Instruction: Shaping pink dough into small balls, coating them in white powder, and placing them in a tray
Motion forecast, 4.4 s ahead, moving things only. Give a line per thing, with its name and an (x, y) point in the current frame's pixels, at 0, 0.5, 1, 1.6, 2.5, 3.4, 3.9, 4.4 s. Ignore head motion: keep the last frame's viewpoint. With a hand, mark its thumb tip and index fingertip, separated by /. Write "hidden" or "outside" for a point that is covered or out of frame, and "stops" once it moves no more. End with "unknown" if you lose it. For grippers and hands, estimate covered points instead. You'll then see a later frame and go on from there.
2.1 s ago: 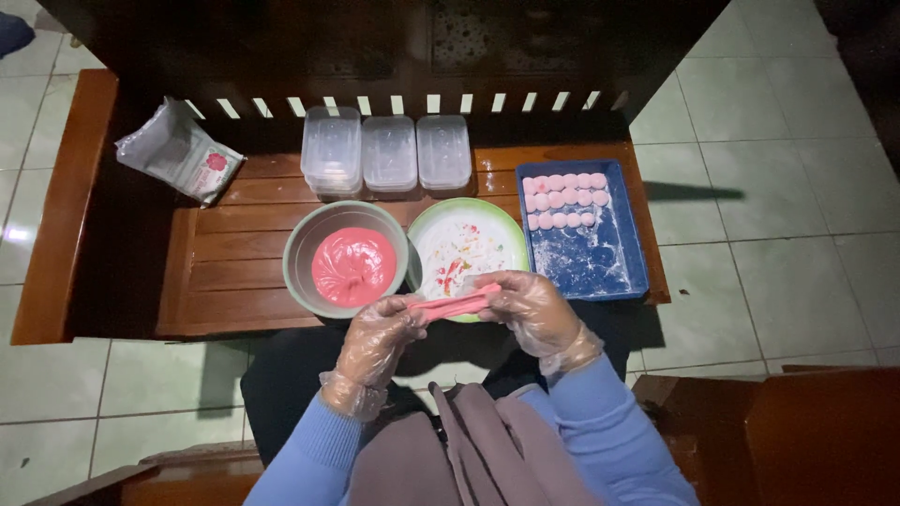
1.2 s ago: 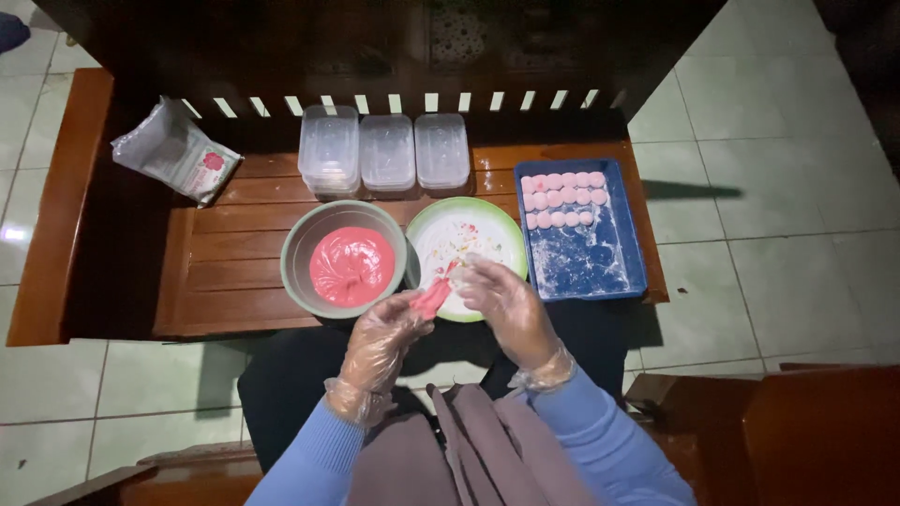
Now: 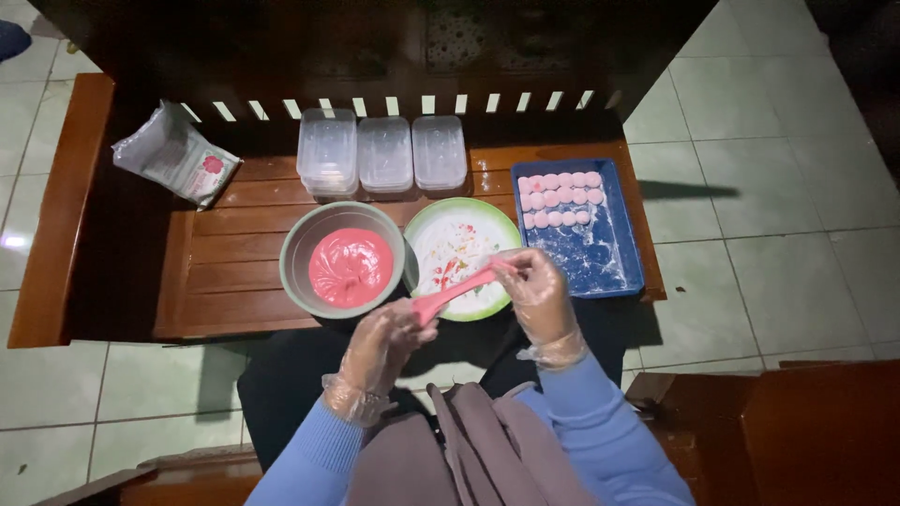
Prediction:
piece of pink dough: (454, 291) (424, 298) (443, 311) (434, 308) (439, 309) (450, 292) (450, 301) (450, 309)
left hand: (415, 308)/(420, 303) (431, 312)/(422, 293) (438, 321)/(428, 309) (431, 311)/(423, 305) (439, 319)/(431, 304) (394, 301)/(389, 294) (450, 322)/(448, 300) (443, 324)/(437, 308)
right hand: (487, 270)/(498, 264) (465, 302)/(458, 274) (437, 317)/(440, 305) (428, 331)/(440, 291) (441, 319)/(445, 293) (504, 281)/(509, 269) (442, 302)/(462, 287) (461, 301)/(453, 296)

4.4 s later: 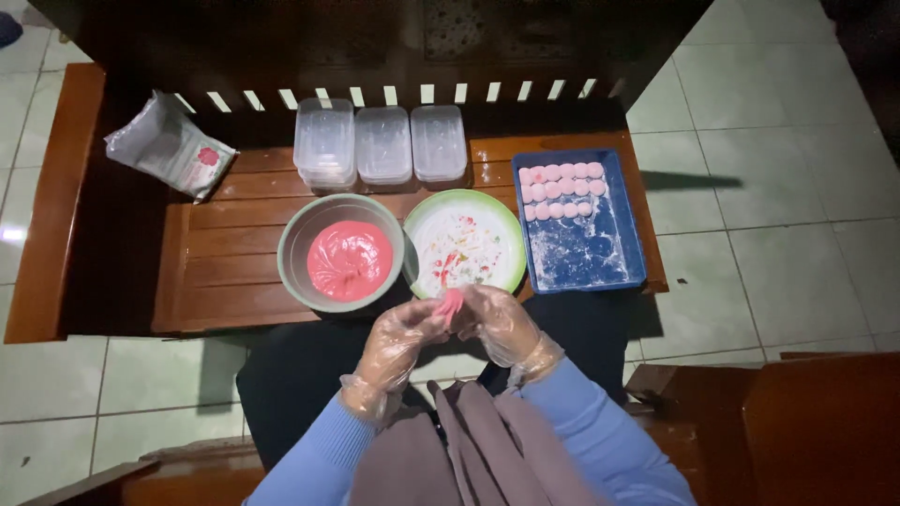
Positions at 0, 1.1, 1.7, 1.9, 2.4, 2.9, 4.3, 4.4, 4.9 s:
piece of pink dough: (450, 302) (441, 293) (448, 304) (443, 309) (447, 298) (435, 305) (446, 330) (451, 325) (416, 336)
left hand: (443, 317)/(437, 301) (441, 307)/(431, 289) (457, 321)/(441, 286) (455, 320)/(441, 295) (442, 305)/(430, 295) (440, 318)/(427, 304) (445, 322)/(431, 313) (447, 323)/(436, 310) (396, 279)/(423, 258)
right hand: (461, 295)/(454, 289) (447, 305)/(450, 272) (449, 313)/(453, 291) (447, 314)/(449, 301) (440, 303)/(457, 275) (447, 304)/(454, 293) (434, 347)/(430, 311) (433, 336)/(438, 306) (420, 343)/(429, 282)

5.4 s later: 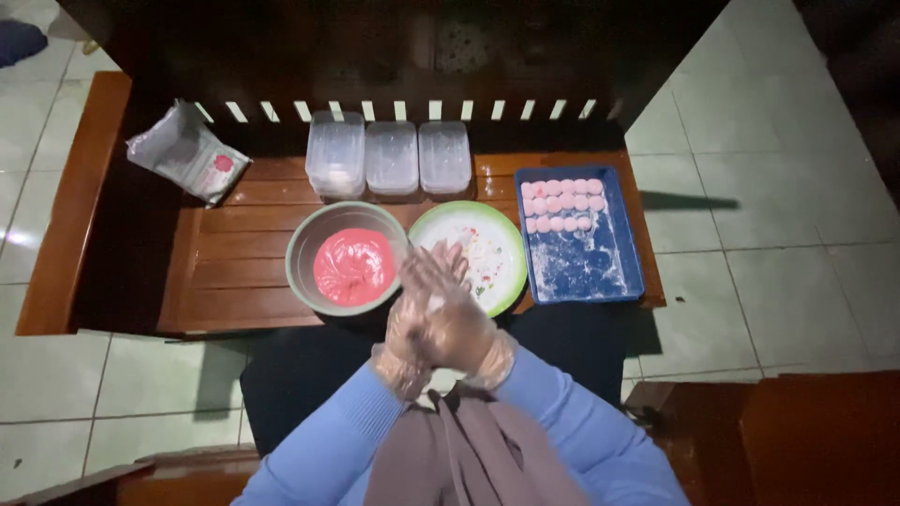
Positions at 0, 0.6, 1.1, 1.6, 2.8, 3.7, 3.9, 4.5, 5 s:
piece of pink dough: hidden hidden (426, 281) hidden hidden hidden hidden (401, 315) (415, 299)
left hand: (373, 255)/(402, 229) (357, 241)/(401, 209) (395, 245)/(434, 232) (367, 256)/(411, 228) (382, 258)/(427, 238) (380, 262)/(430, 241) (386, 265)/(436, 246) (357, 264)/(400, 232) (377, 272)/(421, 252)
right hand: (399, 334)/(401, 259) (389, 380)/(376, 305) (415, 318)/(408, 242) (405, 409)/(392, 306) (399, 387)/(389, 291) (407, 408)/(385, 323) (402, 361)/(395, 283) (411, 417)/(398, 326) (427, 359)/(411, 272)

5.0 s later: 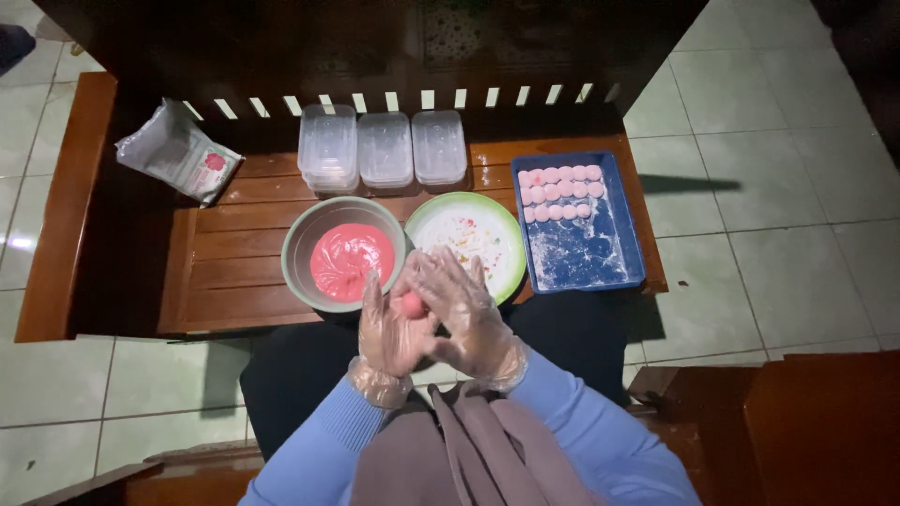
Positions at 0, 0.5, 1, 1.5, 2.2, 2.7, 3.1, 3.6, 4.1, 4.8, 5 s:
piece of pink dough: (411, 304) (394, 317) (418, 293) (413, 311) (427, 308) (496, 258) (472, 243) (438, 239) (450, 264) (465, 295) (462, 292)
left hand: (371, 277)/(416, 254) (352, 267)/(402, 239) (354, 272)/(404, 244) (387, 276)/(416, 252) (380, 281)/(414, 269) (297, 292)/(314, 272) (299, 292)/(311, 269) (302, 290)/(314, 266) (307, 286)/(317, 264) (316, 291)/(326, 268) (320, 292)/(329, 270)
right hand: (422, 366)/(405, 276) (404, 414)/(374, 348) (420, 357)/(422, 282) (438, 352)/(412, 293) (419, 316)/(415, 290) (494, 264)/(493, 257) (497, 231)/(498, 236) (455, 237)/(445, 234) (424, 272)/(436, 273) (491, 288)/(487, 292) (469, 293)/(466, 292)

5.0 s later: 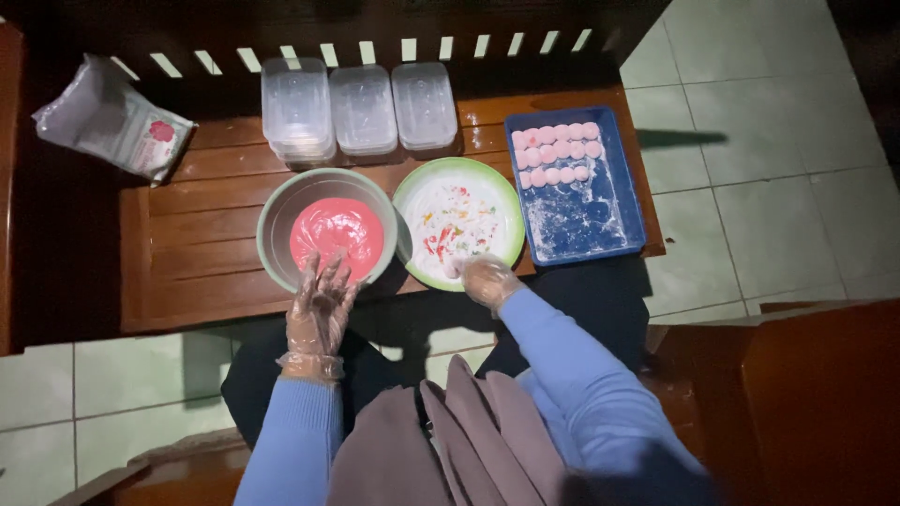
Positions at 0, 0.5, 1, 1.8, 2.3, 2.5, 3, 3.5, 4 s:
piece of pink dough: (460, 264) (471, 258) (482, 253) (479, 247) (473, 247) (471, 249) (482, 236) (481, 240) (488, 231)
right hand: (467, 266)/(463, 264) (475, 253)/(483, 255) (469, 263)/(478, 259) (481, 241)/(485, 238) (477, 254)/(471, 241) (471, 253)/(466, 244) (482, 245)/(479, 230) (482, 247)/(481, 232) (470, 231)/(478, 226)

